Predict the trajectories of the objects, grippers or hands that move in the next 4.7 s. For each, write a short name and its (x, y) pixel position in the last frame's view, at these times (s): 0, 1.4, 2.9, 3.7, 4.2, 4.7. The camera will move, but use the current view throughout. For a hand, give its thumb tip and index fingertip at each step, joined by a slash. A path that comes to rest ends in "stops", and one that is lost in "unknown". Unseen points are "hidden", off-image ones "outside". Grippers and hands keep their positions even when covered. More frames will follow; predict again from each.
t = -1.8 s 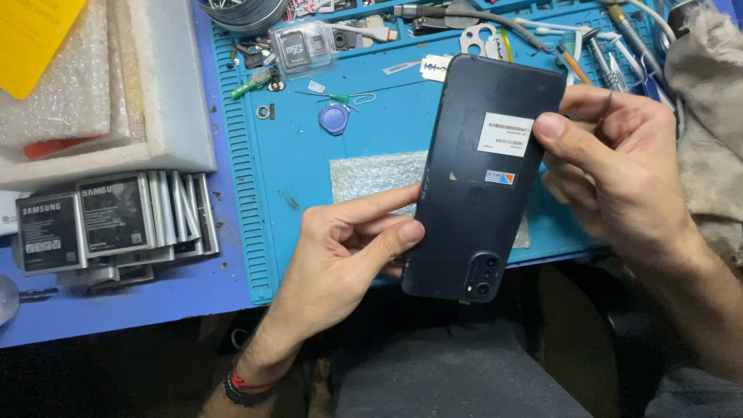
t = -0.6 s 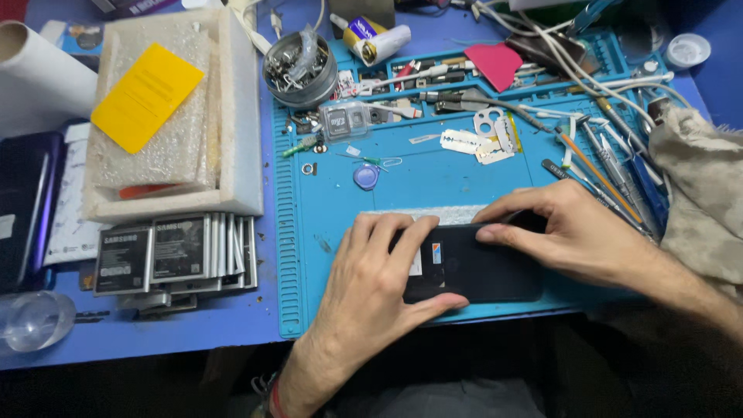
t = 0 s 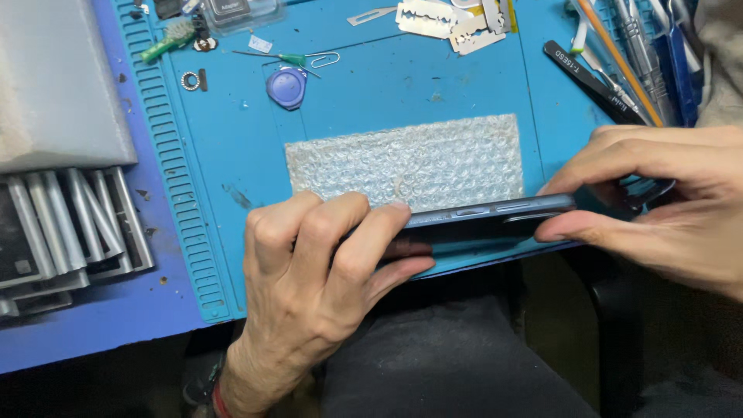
black Motorola smartphone: (450, 229) (454, 227) (416, 217) (415, 221) (416, 216) (426, 219)
thin dark plastic pry card: (646, 189) (670, 191) hidden hidden hidden hidden
left hand: (431, 254)/(398, 210) (431, 247)/(396, 207) (489, 236)/(504, 199) (484, 226)/(494, 193) (479, 222)/(494, 192) (482, 226)/(491, 197)
right hand: (538, 235)/(545, 193) (570, 214)/(576, 189) (561, 164)/(517, 145) (531, 159)/(522, 146) (494, 157)/(493, 152) (528, 157)/(517, 148)

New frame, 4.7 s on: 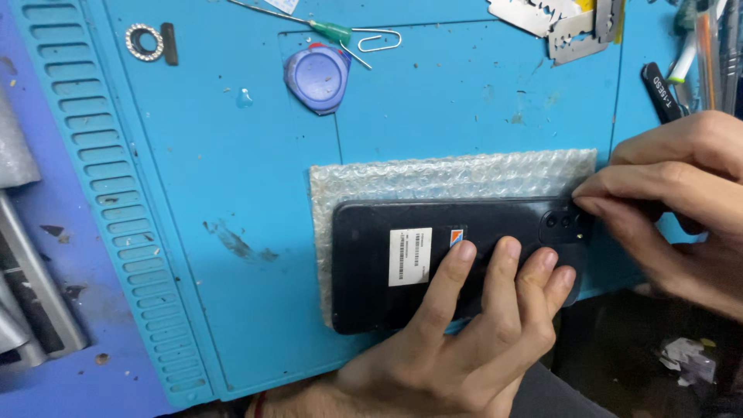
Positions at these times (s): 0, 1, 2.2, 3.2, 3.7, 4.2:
black Motorola smartphone: (462, 262) (462, 259) (465, 263) (448, 264) (485, 324) (513, 330)
thin dark plastic pry card: hidden hidden hidden (475, 190) (627, 279) hidden
left hand: (554, 298)/(569, 264) (553, 287)/(559, 262) (521, 336)/(539, 268) (519, 335)/(526, 286) outside/(636, 337) (569, 327)/(566, 372)
right hand: (588, 201)/(576, 187) (576, 196)/(564, 182) (505, 199)/(496, 188) (405, 163)/(412, 160) outside (629, 320)/(688, 229)

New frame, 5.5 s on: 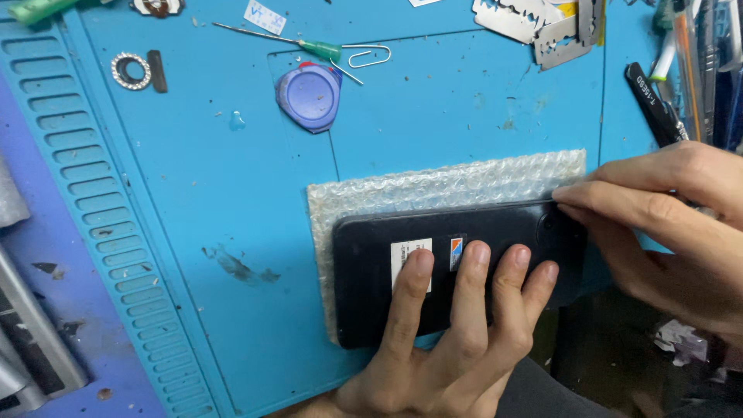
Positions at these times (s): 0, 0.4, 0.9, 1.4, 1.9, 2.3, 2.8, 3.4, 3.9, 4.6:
black Motorola smartphone: (460, 271) (461, 270) (464, 272) (462, 275) (458, 276) (448, 278) (432, 281) (431, 284) (427, 288) (440, 304)
left hand: (531, 288)/(554, 259) (531, 291)/(552, 258) (530, 291)/(548, 255) (524, 298)/(535, 262) (503, 278)/(492, 318) (506, 344)/(492, 321) (507, 360)/(487, 333) (511, 370)/(490, 337) (508, 351)/(486, 338) (518, 377)/(496, 346)
right hand: (571, 207)/(554, 191) (565, 205)/(555, 188) (554, 217)/(534, 195) (517, 213)/(502, 203) (496, 203)/(483, 197) (454, 199)/(440, 208) (404, 212)/(397, 216) (377, 216)/(360, 219) (389, 230)/(379, 220) (353, 260)/(346, 239)

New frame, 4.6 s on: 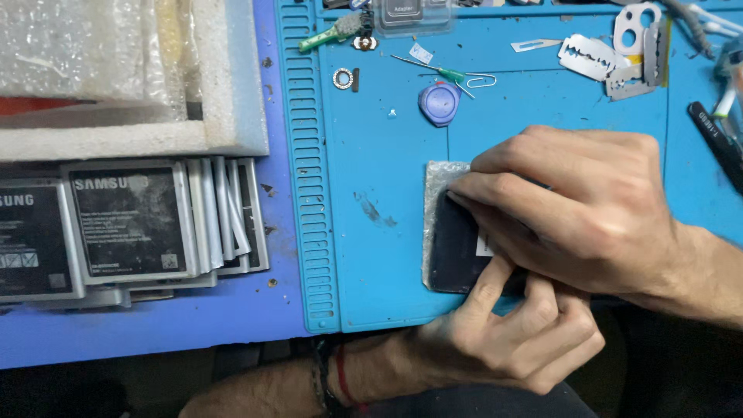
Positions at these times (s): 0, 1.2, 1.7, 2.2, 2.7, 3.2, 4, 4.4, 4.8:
black Motorola smartphone: (525, 242) (531, 247) (530, 250) (533, 250) (529, 248) (528, 248) (540, 246) (588, 272) (647, 259)
thin dark plastic pry card: hidden hidden hidden hidden hidden hidden hidden (677, 261) outside
left hand: (583, 308)/(564, 298) (583, 305)/(563, 298) (590, 291)/(564, 296) (586, 301)/(567, 297) (583, 303)/(564, 301) (583, 304)/(561, 301) (521, 308)/(478, 183) (527, 305)/(494, 217) (678, 224)/(654, 172)
right hand: (473, 190)/(464, 186) (483, 183)/(480, 187) (479, 188)/(485, 186) (475, 187)/(478, 182) (468, 192)/(470, 186) (462, 188)/(463, 185) (621, 180)/(609, 164) (604, 280)/(604, 234) (662, 253)/(675, 229)

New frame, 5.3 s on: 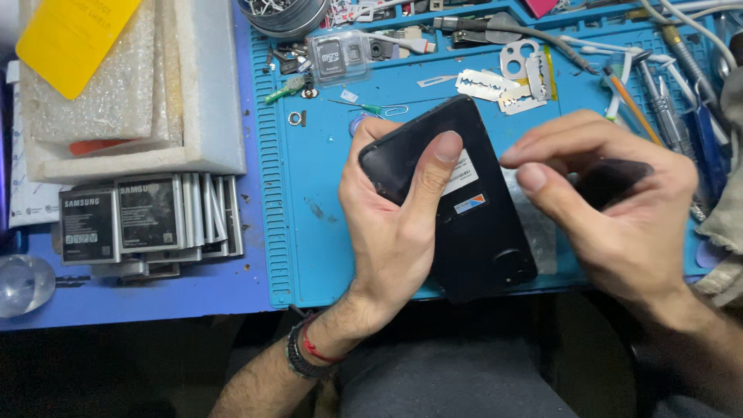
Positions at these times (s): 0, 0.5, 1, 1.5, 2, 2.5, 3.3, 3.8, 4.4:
black Motorola smartphone: (459, 203) (451, 219) (447, 222) (432, 205) (433, 196) (433, 181) (429, 183) (428, 186) (428, 194)
thin dark plastic pry card: (611, 181) (595, 159) (587, 134) (524, 172) hidden hidden hidden hidden hidden
left hand: (446, 140)/(415, 163) (443, 159)/(416, 150) (434, 160)/(406, 156) (418, 146)/(411, 124) (412, 140)/(398, 116) (411, 127)/(393, 118) (427, 149)/(404, 134) (426, 149)/(404, 133) (437, 158)/(408, 139)
right hand: (517, 169)/(519, 161) (497, 157)/(520, 165) (483, 136)/(504, 149) (525, 165)/(530, 165) (488, 123)/(476, 127) (466, 118)/(475, 119) (459, 145)/(481, 140) (476, 146)/(483, 143) (475, 151)/(485, 143)

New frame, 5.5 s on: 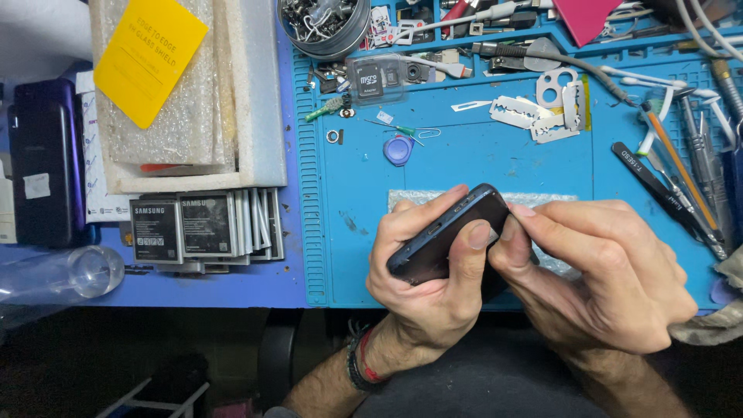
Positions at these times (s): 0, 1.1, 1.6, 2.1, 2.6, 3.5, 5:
black Motorola smartphone: (464, 251) (467, 250) (462, 244) (467, 246) (470, 248) (472, 252) (479, 260)
left hand: (479, 228)/(453, 196) (484, 230)/(457, 200) (480, 223)/(452, 191) (482, 227)/(455, 194) (486, 229)/(459, 196) (489, 233)/(463, 201) (498, 243)/(471, 209)
right hand: (510, 207)/(525, 210) (514, 204)/(523, 206) (502, 197)/(518, 191) (502, 207)/(522, 201) (508, 210)/(526, 201) (508, 204)/(532, 201) (515, 214)/(540, 215)

